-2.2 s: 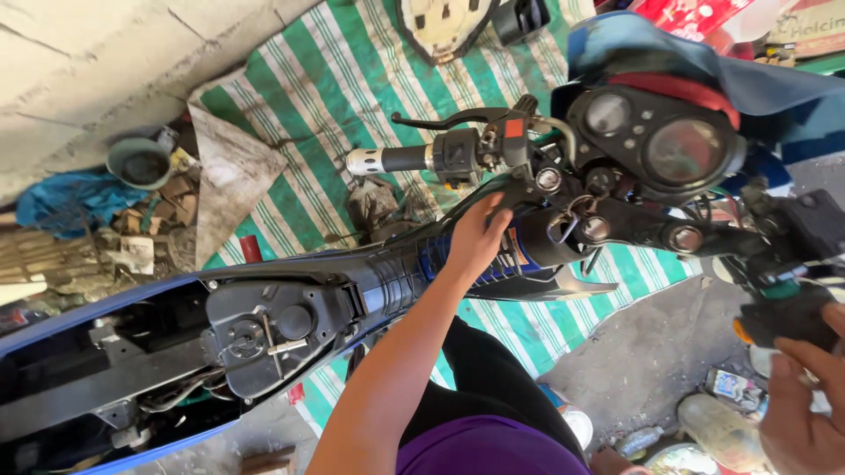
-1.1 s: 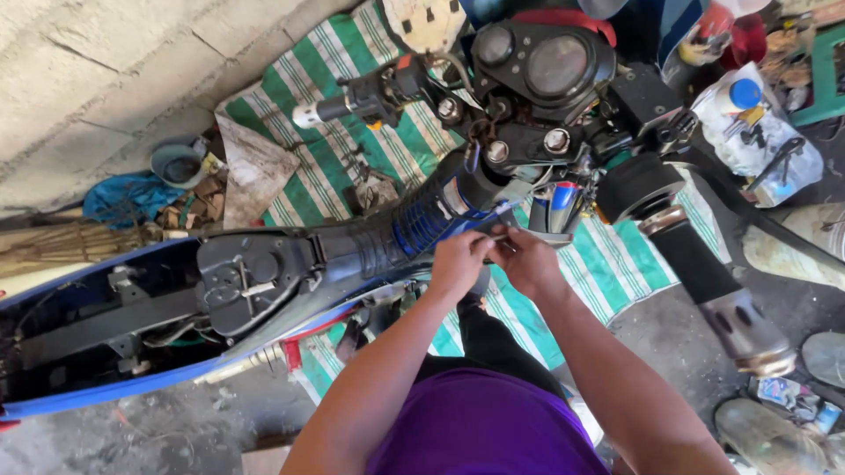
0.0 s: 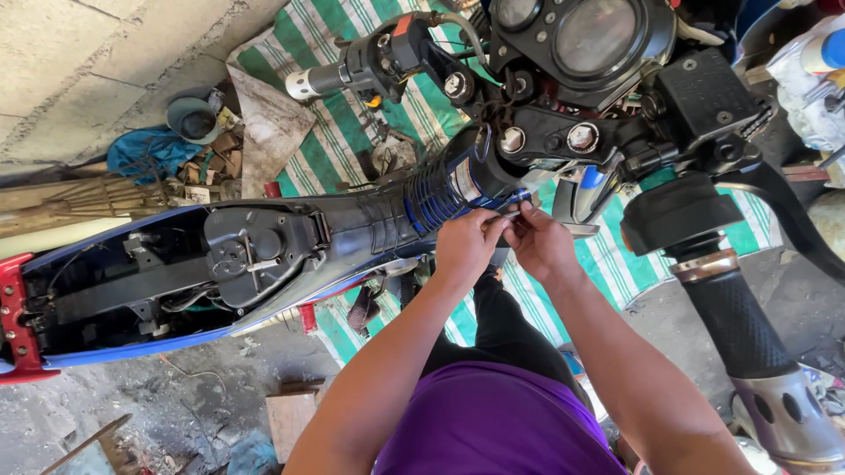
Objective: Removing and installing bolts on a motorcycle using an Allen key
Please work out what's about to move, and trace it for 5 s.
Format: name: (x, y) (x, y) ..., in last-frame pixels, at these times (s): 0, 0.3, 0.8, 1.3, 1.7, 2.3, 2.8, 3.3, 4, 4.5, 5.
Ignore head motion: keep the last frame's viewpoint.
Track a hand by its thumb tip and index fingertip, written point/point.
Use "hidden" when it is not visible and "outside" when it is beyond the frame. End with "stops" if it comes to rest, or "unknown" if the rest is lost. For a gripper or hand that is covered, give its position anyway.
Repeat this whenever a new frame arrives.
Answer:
metal Allen key: (503, 218) (502, 217) (510, 213) (507, 213) (511, 213) (507, 216) (505, 220) (525, 210) (534, 201) (510, 233) (508, 215)
left hand: (506, 220)/(501, 217) (508, 217)/(498, 217) (507, 215)/(496, 218) (504, 211)/(501, 220) (509, 214)/(502, 222) (499, 207)/(504, 211) (496, 211)/(500, 206) (506, 219)/(504, 228) (368, 336)/(363, 335) (457, 294)/(450, 279) (503, 220)/(501, 211)
right hand: (526, 203)/(514, 206) (527, 203)/(515, 206) (525, 201)/(512, 205) (516, 202)/(506, 210) (518, 202)/(507, 212) (505, 207)/(507, 212) (504, 208)/(511, 212) (512, 216)/(530, 212) (523, 209)/(522, 219) (529, 219)/(506, 227) (523, 199)/(505, 212)

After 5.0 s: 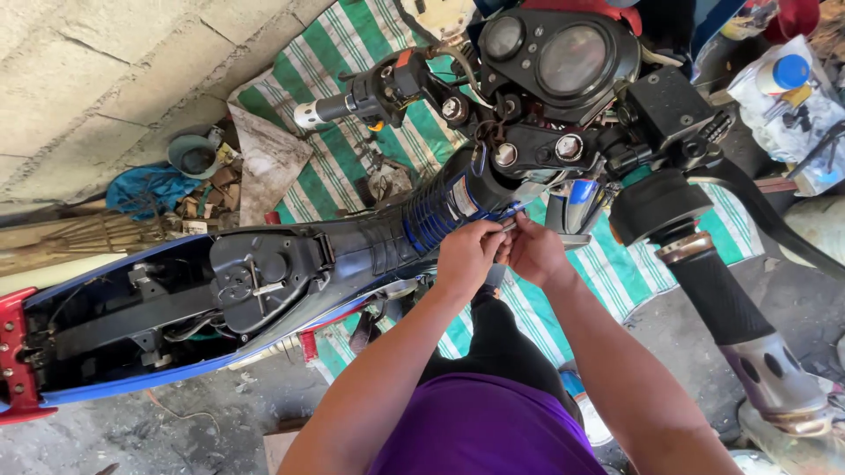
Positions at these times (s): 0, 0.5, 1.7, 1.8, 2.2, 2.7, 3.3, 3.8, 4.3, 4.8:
metal Allen key: (506, 227) (503, 226) (514, 216) (515, 220) (506, 227) (507, 231) (506, 220) (506, 221) (521, 213) (526, 247)
left hand: (502, 231)/(500, 223) (496, 227)/(492, 227) (487, 256)/(475, 251) (489, 260)/(478, 249) (502, 228)/(502, 224) (512, 234)/(512, 226) (509, 218)/(505, 217) (495, 233)/(496, 231) (499, 257)/(498, 269) (515, 236)/(512, 237)
right hand: (519, 213)/(503, 226) (511, 213)/(500, 227) (513, 219)/(521, 231) (510, 225)/(515, 238) (514, 213)/(503, 228) (518, 214)/(510, 226) (518, 211)/(512, 224) (517, 212)/(510, 225) (512, 214)/(512, 229) (528, 249)/(517, 249)

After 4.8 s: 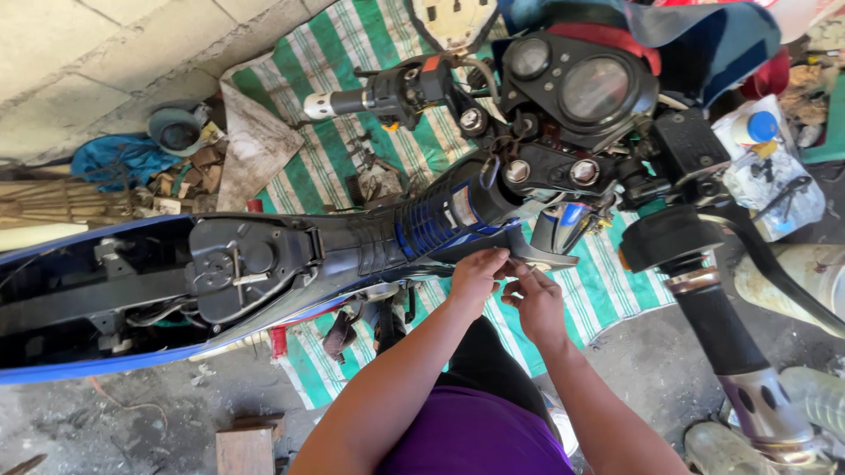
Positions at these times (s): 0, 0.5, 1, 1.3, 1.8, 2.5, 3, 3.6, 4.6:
metal Allen key: (518, 264) (516, 251) (519, 247) (525, 262) (521, 253) stops
left hand: (508, 251)/(504, 252) (519, 234)/(520, 236) (523, 231)/(523, 233) (530, 239)/(524, 239) (528, 235)/(521, 238) (527, 233)/(521, 234) stops
right hand: (521, 266)/(510, 265) (523, 260)/(511, 261) (523, 256)/(512, 260) (515, 260)/(518, 259) (520, 258)/(517, 260) (523, 250)/(508, 264) (518, 260)/(521, 260) (512, 263)/(519, 263) (504, 267)/(514, 265)

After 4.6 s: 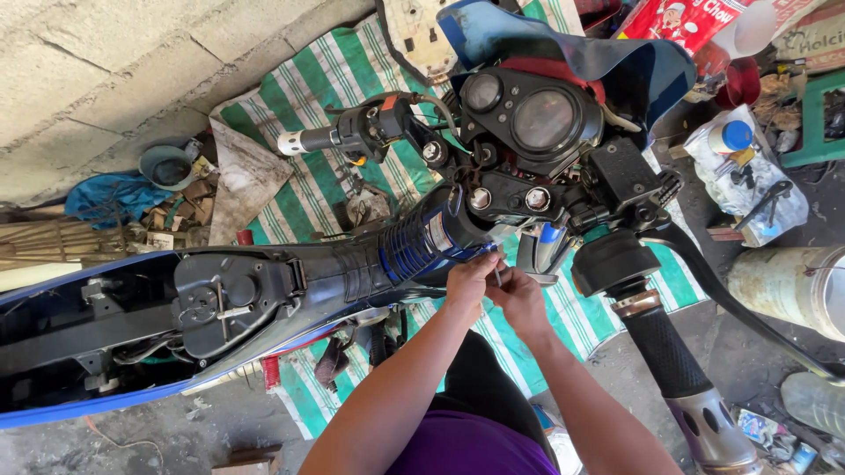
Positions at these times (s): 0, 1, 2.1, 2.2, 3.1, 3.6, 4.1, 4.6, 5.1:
left hand: (501, 253)/(500, 257) (501, 256)/(496, 258) (497, 270)/(498, 270) (497, 270)/(498, 271) (495, 258)/(500, 258) (507, 260)/(495, 260) (496, 262)/(490, 258) stops
right hand: (485, 289)/(495, 286) (489, 286)/(491, 282) (498, 285)/(496, 290) (498, 282)/(496, 287) (498, 286)/(487, 282) (503, 279)/(490, 277) (505, 269)/(491, 277) (500, 269)/(497, 278) (492, 275)/(491, 280)

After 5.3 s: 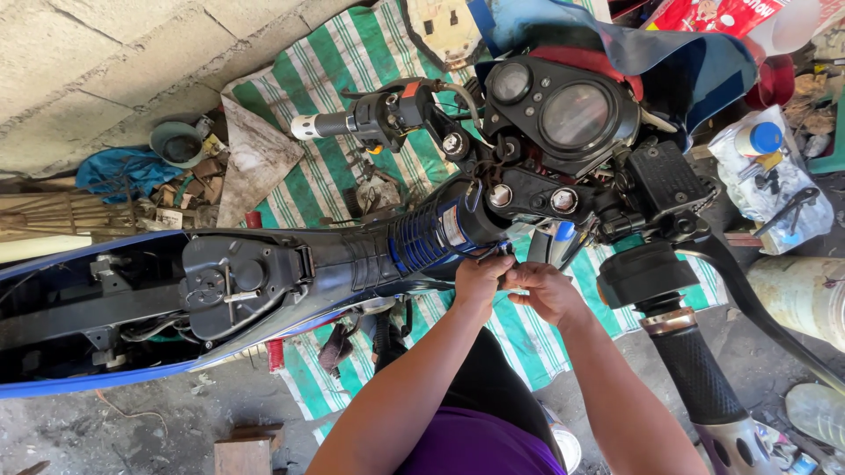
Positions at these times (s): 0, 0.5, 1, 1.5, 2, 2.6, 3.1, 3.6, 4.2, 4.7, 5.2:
metal Allen key: (507, 274) (509, 276) (510, 273) (511, 278) (506, 275) (462, 353) (402, 358) (385, 291) (393, 285) (399, 280) (400, 279)
small dark bolt: hidden hidden hidden hidden hidden hidden (361, 306) (384, 268) (403, 256) stops
left hand: (511, 258)/(500, 252) (517, 258)/(506, 256) (513, 256)/(508, 258) (512, 256)/(504, 256) (508, 241)/(510, 251) (474, 317)/(469, 323) (364, 305)/(374, 299) (387, 269)/(387, 268) (400, 259)/(402, 255) stops
right hand: (504, 272)/(507, 279) (508, 270)/(509, 274) (509, 268)/(507, 273) (506, 269)/(509, 275) (495, 272)/(506, 274) (465, 344)/(470, 344) (398, 339)/(402, 336) (388, 285)/(389, 282) (406, 289)/(402, 284) (397, 281)/(389, 283) (397, 279)/(388, 289)

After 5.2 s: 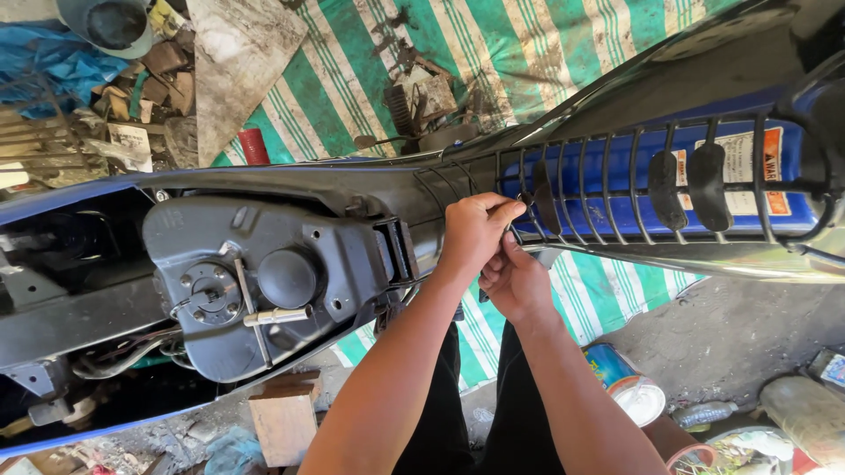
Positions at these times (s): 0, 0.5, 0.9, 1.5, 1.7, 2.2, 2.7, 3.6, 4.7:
metal Allen key: (515, 235) (536, 223) (529, 225) (512, 203) (513, 204) (514, 205) (523, 203) hidden (490, 206)
left hand: (524, 205)/(519, 203) (526, 198)/(527, 211) (521, 210)/(519, 216) (503, 212)/(500, 208) (505, 209)/(503, 207) (512, 206)/(509, 207) (464, 206)/(465, 213) (505, 209)/(495, 225) (502, 219)/(472, 210)
right hand: (509, 234)/(496, 251) (552, 236)/(529, 231) (548, 240)/(524, 234) (513, 211)/(504, 201) (514, 212)/(503, 204) (514, 210)/(506, 199) (516, 209)/(513, 198) (515, 200)/(504, 200) (509, 198)/(498, 196)

